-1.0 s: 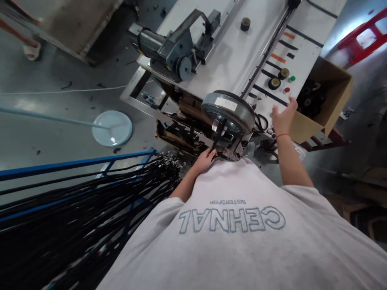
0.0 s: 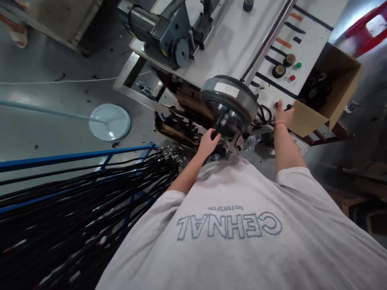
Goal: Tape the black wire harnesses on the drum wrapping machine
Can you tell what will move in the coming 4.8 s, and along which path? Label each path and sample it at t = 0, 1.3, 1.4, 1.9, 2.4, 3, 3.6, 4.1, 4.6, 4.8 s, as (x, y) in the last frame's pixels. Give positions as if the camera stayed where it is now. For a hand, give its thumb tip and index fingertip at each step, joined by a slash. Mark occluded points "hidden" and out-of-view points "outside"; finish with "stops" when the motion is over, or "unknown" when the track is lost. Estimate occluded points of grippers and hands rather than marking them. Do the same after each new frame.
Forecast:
black wire harness: (216, 132) (211, 139) (211, 138) (213, 131) (210, 138) (206, 145) (212, 137) (214, 131) (212, 137) (213, 137)
left hand: (219, 134)/(218, 135) (210, 146)/(207, 153) (211, 144)/(210, 150) (218, 133)/(216, 138) unknown

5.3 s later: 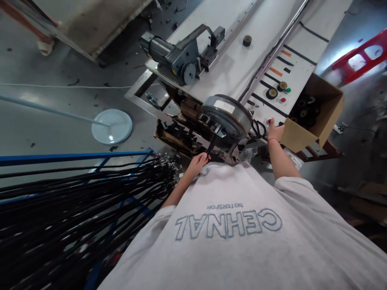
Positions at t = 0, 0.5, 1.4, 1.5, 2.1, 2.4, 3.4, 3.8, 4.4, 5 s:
black wire harness: (212, 146) (212, 146) (212, 146) (212, 146) (211, 148) (214, 142) (205, 132) (207, 141) (201, 134) (204, 152)
black scissors: (258, 129) (258, 129) (258, 129) (258, 129) (258, 129) (257, 131) (254, 137) (219, 144) (259, 126) (259, 126)
right hand: (274, 118)/(279, 124) (272, 120)/(280, 125) (272, 119)/(281, 123) (272, 119)/(280, 123) (247, 94)/(247, 97) (211, 90)/(218, 102) (251, 147)/(254, 138) (209, 133)/(208, 149) (255, 130)/(261, 129) (203, 139)/(207, 147)

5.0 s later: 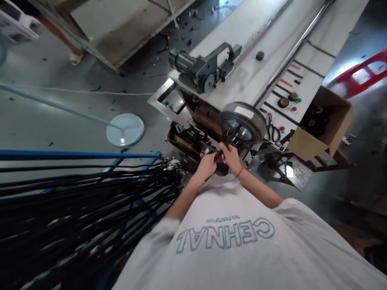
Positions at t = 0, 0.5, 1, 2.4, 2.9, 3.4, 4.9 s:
black wire harness: (219, 155) (217, 168) (222, 162) (227, 151) (211, 162) outside hidden
long gray-green slider bar: hidden outside outside hidden (268, 99) hidden hidden
left hand: (217, 159)/(223, 159) (200, 177)/(201, 174) (226, 154)/(226, 160) (227, 152)/(229, 159) (204, 159)/(212, 164) unknown
right hand: (219, 142)/(222, 150) (210, 185)/(210, 185) (226, 159)/(221, 166) unknown

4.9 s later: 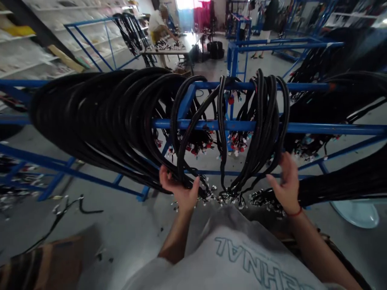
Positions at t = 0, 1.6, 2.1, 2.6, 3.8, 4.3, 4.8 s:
black wire harness: (222, 125) (241, 143) (244, 133) (236, 139) (231, 149) (230, 182) (294, 262)
small bunch of black wire harnesses: (180, 129) (201, 133) (153, 133) (188, 143) (188, 143) (188, 143) hidden
left hand: (196, 178)/(172, 169) (198, 135)/(196, 144) (160, 141)/(161, 149) (195, 151)/(166, 140) (225, 109)/(238, 132) (289, 195)/(258, 201) outside
right hand: (265, 175)/(279, 154) (260, 116)/(248, 131) (257, 154)/(248, 162) (243, 210)/(246, 214) unknown

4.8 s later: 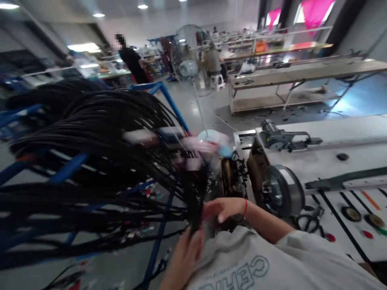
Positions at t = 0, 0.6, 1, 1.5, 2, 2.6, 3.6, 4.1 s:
black wire harness: (197, 211) (303, 186) (246, 195) (245, 196) (262, 185) (258, 184) (260, 191) (246, 195)
left hand: (194, 235)/(199, 236) (285, 206)/(272, 206) (227, 193)/(218, 196) (226, 192)/(225, 203) (263, 187)/(265, 186) (264, 180)/(259, 184) (263, 187)/(257, 190) (260, 194)/(255, 199)
right hand: (215, 221)/(209, 218) (310, 172)/(307, 176) (270, 178)/(268, 182) (277, 184)/(272, 185) (283, 206)/(284, 200) (263, 191)/(261, 185) (266, 197)/(263, 195) (259, 182)/(257, 178)

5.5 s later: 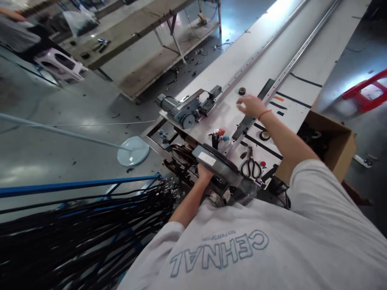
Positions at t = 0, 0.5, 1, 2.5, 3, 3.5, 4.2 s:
black wire harness: hidden (218, 147) (217, 144) hidden (206, 177) (206, 181) (205, 186)
long gray-green slider bar: (254, 109) (248, 117) (242, 126) stops

